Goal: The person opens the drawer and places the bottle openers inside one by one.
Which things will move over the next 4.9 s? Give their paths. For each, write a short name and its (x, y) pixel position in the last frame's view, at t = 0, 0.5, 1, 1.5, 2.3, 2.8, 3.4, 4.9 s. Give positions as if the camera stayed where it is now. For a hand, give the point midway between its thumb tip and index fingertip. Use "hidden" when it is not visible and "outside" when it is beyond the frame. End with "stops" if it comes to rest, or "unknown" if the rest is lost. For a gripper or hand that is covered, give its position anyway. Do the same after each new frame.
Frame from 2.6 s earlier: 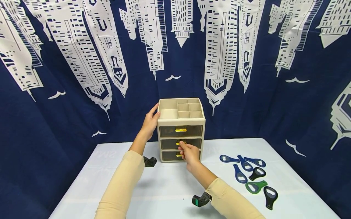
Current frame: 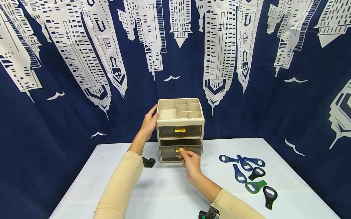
translucent gray drawer with yellow handle: (180, 148) (181, 150) (181, 152) (181, 153) (181, 155) (181, 157) stops
right hand: (183, 152) (183, 155) (183, 158) (183, 160) (184, 163) (185, 165) (184, 169) (221, 162)

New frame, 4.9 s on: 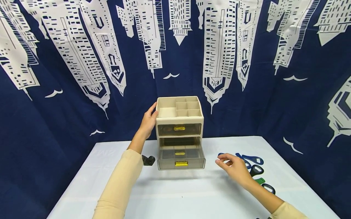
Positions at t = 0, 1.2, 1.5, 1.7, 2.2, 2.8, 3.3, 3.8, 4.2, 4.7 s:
blue bottle opener: hidden (237, 171) (236, 169) (236, 167) (233, 158) (222, 143) (209, 140) (187, 143) (176, 144) (170, 153)
right hand: (220, 160) (239, 171) (239, 171) (239, 168) (236, 161) (224, 144) (210, 142) (189, 145) (178, 146) (179, 139)

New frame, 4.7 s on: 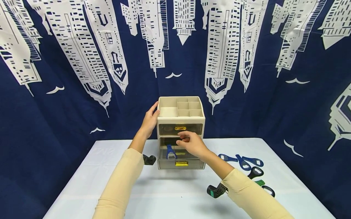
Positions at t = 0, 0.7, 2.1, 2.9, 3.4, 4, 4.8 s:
green bottle opener: (259, 182) (259, 182) (259, 182) (253, 185) (253, 185) (247, 178) (218, 147)
right hand: (180, 139) (194, 141) (235, 161) (249, 189) (250, 191) (244, 182) (215, 151)

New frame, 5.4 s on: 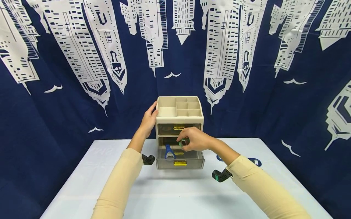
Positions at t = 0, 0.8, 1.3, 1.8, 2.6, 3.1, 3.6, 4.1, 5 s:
blue bottle opener: (220, 158) (220, 158) (220, 158) (220, 158) (220, 158) (220, 158) (220, 158) (222, 155) (223, 151)
right hand: (183, 145) (179, 145) (188, 141) (198, 138) (214, 139) (219, 146) (220, 154) (221, 156) (222, 153)

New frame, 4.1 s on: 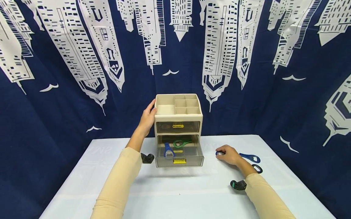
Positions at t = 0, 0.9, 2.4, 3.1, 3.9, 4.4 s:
blue bottle opener: (221, 153) (222, 149) (186, 143) (183, 151) stops
right hand: (220, 153) (221, 150) (184, 145) (184, 141) (199, 139) (208, 141)

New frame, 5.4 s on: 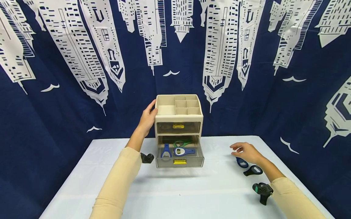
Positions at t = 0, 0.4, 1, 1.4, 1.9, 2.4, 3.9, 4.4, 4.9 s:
blue bottle opener: (241, 161) (240, 160) (238, 159) (237, 158) (227, 148) (210, 142) (188, 157) stops
right hand: (234, 151) (241, 157) (242, 161) (241, 160) (230, 150) (213, 144) (188, 143) (178, 167) (179, 165)

